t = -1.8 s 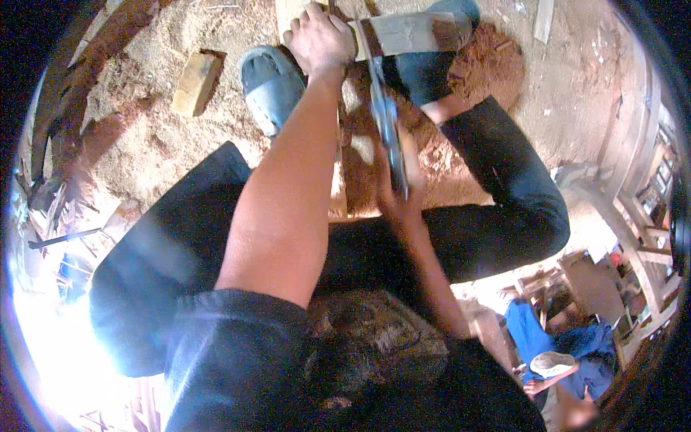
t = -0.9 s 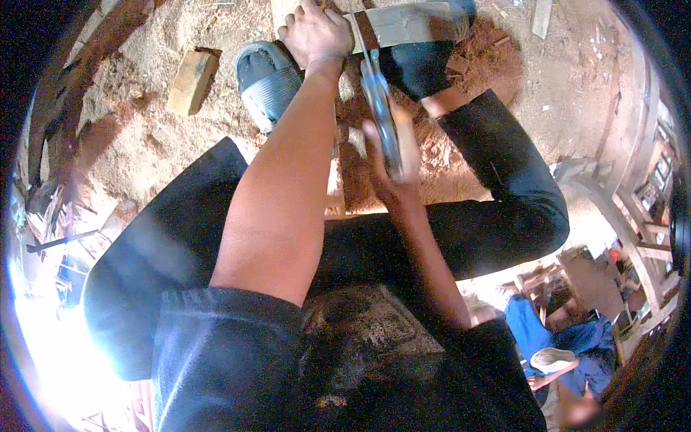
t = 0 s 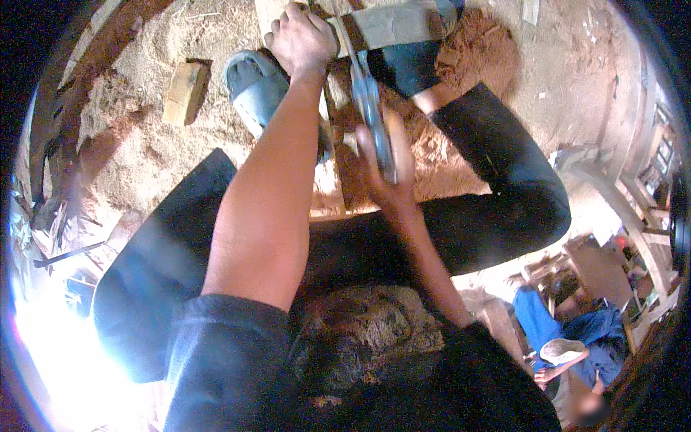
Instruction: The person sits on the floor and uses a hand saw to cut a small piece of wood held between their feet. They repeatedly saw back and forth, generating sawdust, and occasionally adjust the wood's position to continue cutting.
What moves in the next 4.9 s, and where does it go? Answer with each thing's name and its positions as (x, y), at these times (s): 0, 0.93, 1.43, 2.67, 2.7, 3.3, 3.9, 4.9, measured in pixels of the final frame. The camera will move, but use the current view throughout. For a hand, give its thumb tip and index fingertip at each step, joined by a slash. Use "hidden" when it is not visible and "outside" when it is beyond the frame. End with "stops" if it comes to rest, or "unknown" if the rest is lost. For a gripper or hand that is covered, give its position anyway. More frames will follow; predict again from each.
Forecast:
hand saw with blue band on handle: (363, 80) (362, 74) (363, 66) (360, 93) (353, 76) (481, 111) (427, 100) (381, 103)
long curved piece of wood: (369, 28) (363, 24) (369, 24) (365, 26) (362, 25) (360, 18) (345, 1) (362, 9)
left hand: (309, 16)/(301, 14) (308, 9)/(298, 7) (305, 10)/(296, 8) (305, 11)/(292, 9) (304, 11)/(290, 9) (335, 50)/(314, 7) (332, 27)/outside (339, 36)/(305, 3)
right hand: (360, 131)/(371, 106) (369, 126)/(376, 103) (361, 109)/(367, 89) (354, 130)/(367, 101) (352, 123)/(365, 94) (493, 166)/(475, 181) (446, 161)/(432, 155) (399, 173)/(404, 147)

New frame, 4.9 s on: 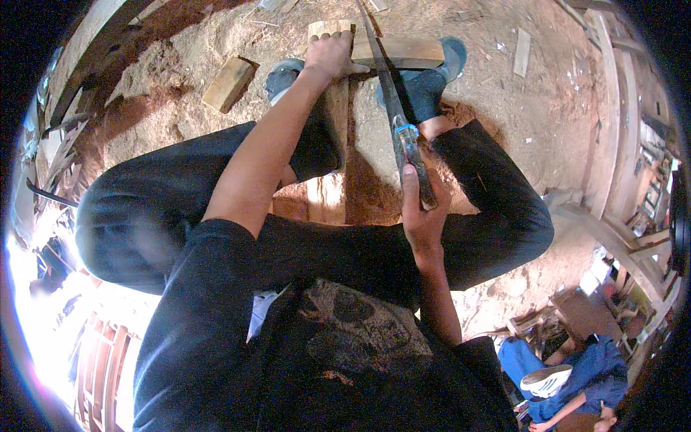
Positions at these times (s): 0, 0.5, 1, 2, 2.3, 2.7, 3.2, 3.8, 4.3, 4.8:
hand saw with blue band on handle: (397, 113) (402, 132) (397, 125) (395, 114) (392, 106) (388, 87) (389, 93) (383, 81) (384, 85) (384, 59)
left hand: (365, 72)/(344, 41) (363, 70)/(343, 42) (363, 71)/(344, 41) (363, 69)/(343, 40) (358, 65)/(342, 41) (359, 69)/(342, 41) (361, 67)/(343, 42) (358, 67)/(343, 44) (343, 58)/(342, 44) (346, 60)/(344, 42)
right hand: (406, 171)/(411, 154) (415, 196)/(425, 175) (406, 188)/(414, 167) (401, 171)/(412, 151) (396, 163)/(407, 145) (393, 138)/(401, 121) (395, 134)/(401, 117) (386, 122)/(393, 104) (387, 126)/(391, 110) (385, 96)/(385, 83)

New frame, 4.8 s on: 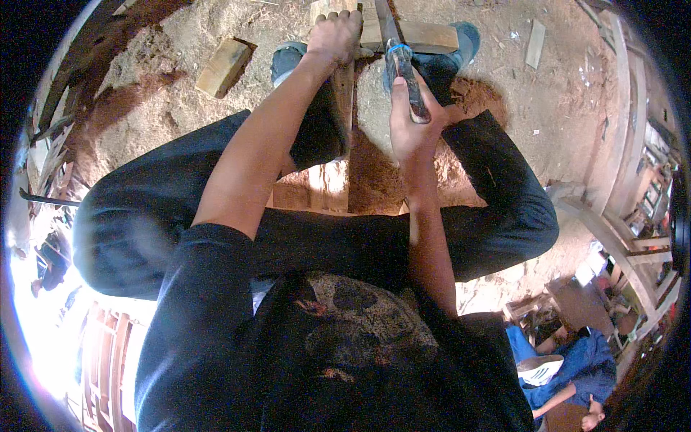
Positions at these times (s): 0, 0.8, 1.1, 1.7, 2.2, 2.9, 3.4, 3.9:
hand saw with blue band on handle: (396, 45) (391, 55) (391, 44) (394, 61) (391, 31) (394, 61) (390, 37) (390, 62)
right hand: (397, 85)/(396, 71) (391, 93)/(394, 77) (390, 90)/(391, 75) (393, 101)/(397, 86) (387, 74)/(385, 64) (392, 99)/(393, 89) (383, 76)/(386, 63) (386, 97)/(390, 85)

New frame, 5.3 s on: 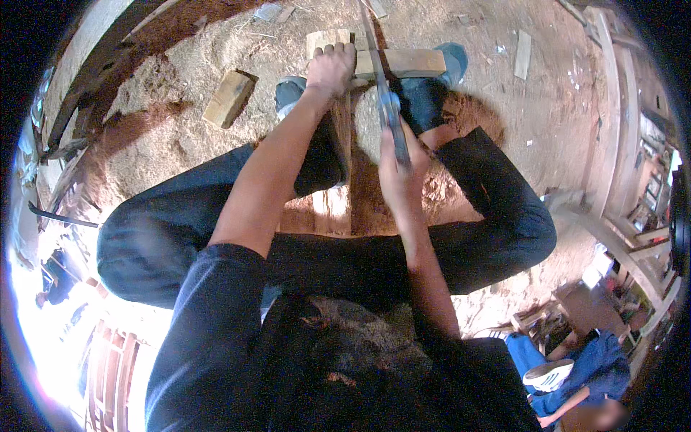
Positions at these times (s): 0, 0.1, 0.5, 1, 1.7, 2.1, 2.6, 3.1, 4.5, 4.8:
hand saw with blue band on handle: (384, 91) (377, 55) (379, 67) (379, 66) (386, 112) (388, 115) (384, 64) (379, 61) (391, 123) (384, 74)
left hand: (351, 78)/(342, 53) (354, 78)/(344, 53) (347, 72)/(343, 51) (350, 80)/(343, 53) (352, 73)/(344, 48) (353, 74)/(342, 45) (357, 77)/(342, 46) (351, 77)/(339, 48) (340, 62)/(342, 45) (340, 69)/(347, 52)
right hand: (380, 131)/(383, 117) (370, 93)/(376, 84) (372, 102)/(378, 89) (371, 98)/(375, 92) (384, 149)/(387, 133) (384, 154)/(390, 136) (379, 93)/(381, 95) (372, 87)/(373, 90) (392, 161)/(397, 147) (383, 107)/(383, 103)

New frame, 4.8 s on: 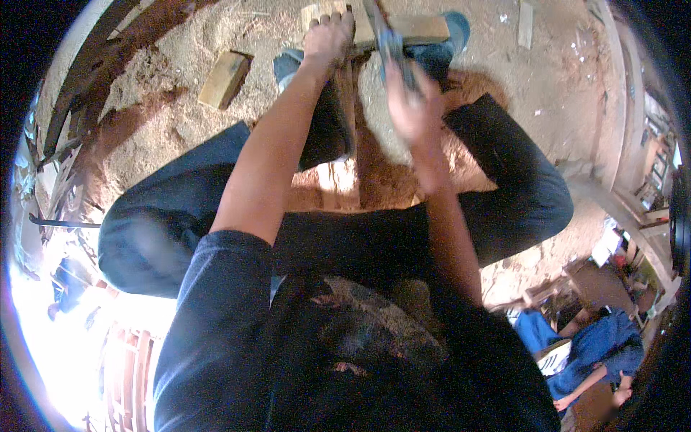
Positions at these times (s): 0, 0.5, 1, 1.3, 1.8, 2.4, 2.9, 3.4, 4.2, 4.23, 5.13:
hand saw with blue band on handle: (387, 38) (408, 119) (414, 144) (385, 79) (407, 119) (373, 27) (386, 47) (398, 97) (401, 113) (403, 108) (391, 65)
left hand: (338, 39)/(343, 21) (345, 37)/(341, 16) (352, 44)/(332, 20) (339, 49)/(325, 19) (343, 43)/(329, 15) (337, 42)/(330, 19) (346, 47)/(336, 23) (359, 48)/(345, 5) (353, 50)/(338, 8) (355, 51)/(339, 8) (364, 50)/(346, 3)
right hand: (387, 71)/(387, 68) (412, 168)/(416, 151) (411, 182)/(419, 169) (381, 134)/(392, 122) (405, 156)/(413, 141) (367, 63)/(375, 57) (381, 86)/(382, 80) (398, 126)/(399, 108) (396, 125)/(401, 108) (395, 117)/(399, 103) (380, 112)/(386, 121)

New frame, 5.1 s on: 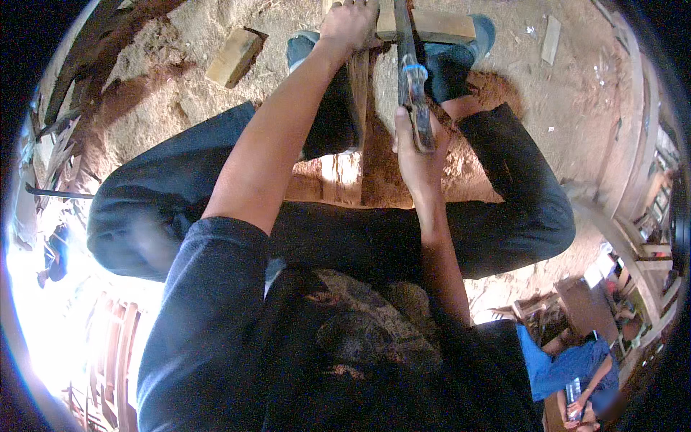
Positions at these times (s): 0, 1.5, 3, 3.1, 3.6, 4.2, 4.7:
hand saw with blue band on handle: (410, 63) (408, 110) (412, 38) (413, 96) (429, 130) (413, 46) (396, 62)
long curved piece of wood: (410, 25) (402, 23) (387, 26) (400, 20) (407, 22) (408, 21) (393, 22)
left hand: (383, 45)/outside (370, 38)/outside (373, 45)/outside (374, 44)/outside (366, 32)/outside (375, 40)/(363, 2) (371, 44)/(352, 9)
right hand: (393, 110)/(398, 120) (398, 144)/(398, 139) (398, 94)/(398, 93) (409, 138)/(411, 130) (416, 175)/(419, 167) (402, 102)/(402, 104) (390, 118)/(393, 120)

